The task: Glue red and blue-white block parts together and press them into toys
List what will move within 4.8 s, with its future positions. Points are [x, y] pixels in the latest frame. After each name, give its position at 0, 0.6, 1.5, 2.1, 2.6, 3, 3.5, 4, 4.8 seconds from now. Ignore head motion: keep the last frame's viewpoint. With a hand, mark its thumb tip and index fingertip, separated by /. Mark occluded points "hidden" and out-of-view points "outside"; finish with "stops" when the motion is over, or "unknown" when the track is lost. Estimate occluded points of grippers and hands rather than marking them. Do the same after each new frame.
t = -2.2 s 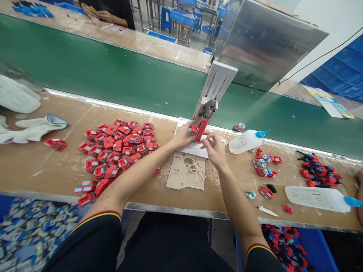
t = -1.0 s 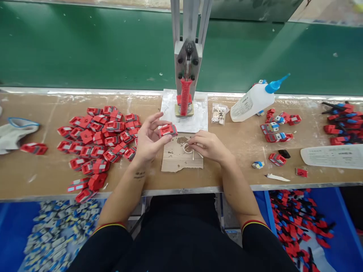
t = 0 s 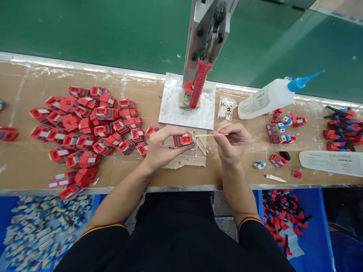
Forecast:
red block part: [183, 141] [185, 143] [181, 141] [177, 136] [182, 139] [182, 140] [181, 139] [180, 139] [177, 138]
thin glue swab: [205, 135] [195, 139] [204, 137] [195, 144] [199, 141] [192, 143] [193, 142] [196, 140] [196, 145]
left hand: [193, 147]/[187, 135] [194, 150]/[189, 137] [192, 147]/[186, 136] [187, 141]/[180, 131] [191, 144]/[187, 135] [192, 147]/[188, 135] [192, 145]/[187, 136] [190, 144]/[186, 134] [186, 142]/[182, 131]
right hand: [216, 134]/[218, 137] [197, 140]/[200, 142] [211, 137]/[216, 140] [193, 143]/[194, 149] [207, 141]/[213, 143] [195, 143]/[201, 145] [196, 141]/[201, 144] [198, 140]/[205, 143] [194, 145]/[194, 149]

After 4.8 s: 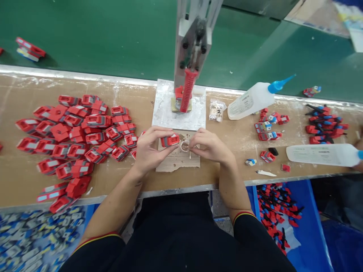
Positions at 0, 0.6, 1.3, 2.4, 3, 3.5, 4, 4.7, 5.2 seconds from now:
red block part: [170, 141] [157, 136] [185, 172] [185, 166] [189, 182] [188, 178] [182, 168] [162, 79] [163, 75]
blue-white block part: [251, 162] [250, 161] [209, 170] [189, 176] [191, 197] [189, 193] [182, 183] hidden hidden
red press lever: [188, 91] [188, 91] [188, 91] [188, 91] [188, 91] [188, 91] [188, 91] [188, 91] [214, 20]
left hand: [178, 145]/[173, 134] [168, 143]/[150, 120] [192, 184]/[188, 162] [202, 186]/[193, 155] [192, 209]/[188, 176] [190, 205]/[186, 172] [184, 196]/[179, 164] [176, 78]/[164, 75] [173, 79]/[163, 69]
right hand: [187, 147]/[187, 151] [251, 163]/[246, 157] [205, 180]/[212, 172] [186, 173]/[195, 187] [193, 214]/[194, 176] [189, 208]/[191, 171] [180, 194]/[187, 163] [174, 128]/[172, 112] unknown

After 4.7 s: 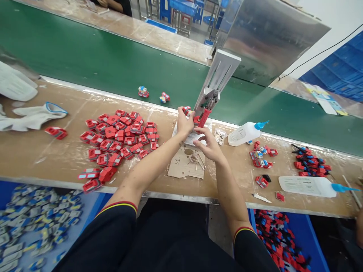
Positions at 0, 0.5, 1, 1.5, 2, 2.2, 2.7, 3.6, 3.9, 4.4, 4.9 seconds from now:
red block part: [186, 111] [187, 109] [177, 111] [171, 118] [185, 126] [168, 123] [181, 119] [198, 120] stops
blue-white block part: hidden hidden hidden [173, 127] [184, 136] [168, 130] [182, 126] [197, 127] stops
assembled red and blue-white toy: [196, 120] [198, 120] [189, 117] [172, 146] [184, 167] [231, 149] [216, 113] [233, 116] stops
red press lever: [204, 119] [224, 99] [240, 54] [240, 54] [240, 54] [240, 54] [240, 54] [235, 73] [220, 107] [211, 120] [213, 119]
left hand: [195, 112]/[188, 109] [193, 112]/[188, 106] [186, 110]/[178, 107] [169, 126]/[169, 118] [180, 137]/[182, 120] [166, 127]/[163, 123] [185, 130]/[181, 116] [197, 128]/[198, 117] stops
right hand: [191, 141]/[191, 131] [220, 124]/[231, 86] [245, 82]/[265, 41] [174, 155]/[182, 141] [188, 170]/[193, 168] [231, 151]/[231, 144] [215, 113]/[215, 110] [220, 83]/[227, 64] [213, 109]/[213, 98] [212, 124]/[213, 117] [214, 123]/[218, 131]

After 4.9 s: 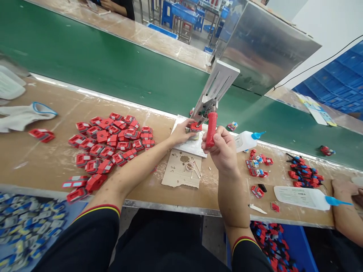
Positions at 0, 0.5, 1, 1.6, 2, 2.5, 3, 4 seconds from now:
red block part: [160, 153] [160, 153] [160, 153] [160, 153] [162, 153] [181, 144] [180, 150] [188, 163]
thin glue swab: hidden hidden hidden hidden hidden [195, 169] [194, 164] [199, 159]
red press lever: [211, 130] [206, 133] [199, 130] stops
left hand: [195, 134]/[196, 123] [194, 135]/[196, 124] [194, 134]/[195, 128] [181, 134]/[186, 121] [164, 157]/[164, 154] [185, 151]/[180, 134] [186, 155]/[182, 147] [192, 172]/[190, 158]
right hand: [212, 134]/[216, 141] [201, 139]/[211, 146] [192, 135]/[200, 144] [208, 152]/[214, 150] [206, 153]/[207, 155] [194, 172]/[193, 172] [193, 163]/[194, 166] [204, 158]/[202, 161]

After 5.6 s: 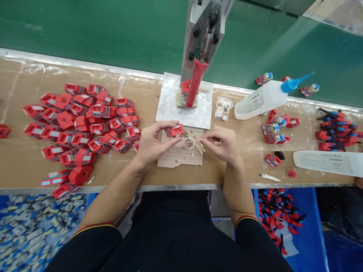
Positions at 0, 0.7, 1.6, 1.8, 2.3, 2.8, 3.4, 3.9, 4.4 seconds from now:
thin glue swab: [196, 140] [193, 140] [190, 138] [191, 137] [193, 136] [194, 135] [195, 136] [195, 136] [204, 138]
left hand: [183, 139]/[176, 127] [179, 135]/[172, 124] [187, 142]/[185, 133] [186, 142]/[184, 132] [186, 141]/[185, 133] [184, 140]/[184, 133] [184, 141]/[185, 134] [184, 141]/[185, 133] [183, 141]/[181, 132]
right hand: [200, 138]/[201, 142] [193, 140]/[193, 144] [194, 136]/[194, 139] [195, 135]/[195, 138] [197, 134]/[198, 138] [198, 134]/[198, 138] [198, 133]/[199, 138] [198, 133]/[199, 138] [206, 136]/[207, 140]

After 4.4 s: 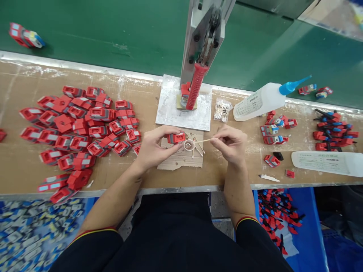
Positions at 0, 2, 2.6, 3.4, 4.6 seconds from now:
red block part: [176, 138] hidden [86, 171] [108, 165] [108, 165]
right hand: [207, 138]/[208, 142] [254, 195]/[249, 194] [146, 251]/[137, 268] [35, 224]/[29, 218] [73, 228]/[82, 205]

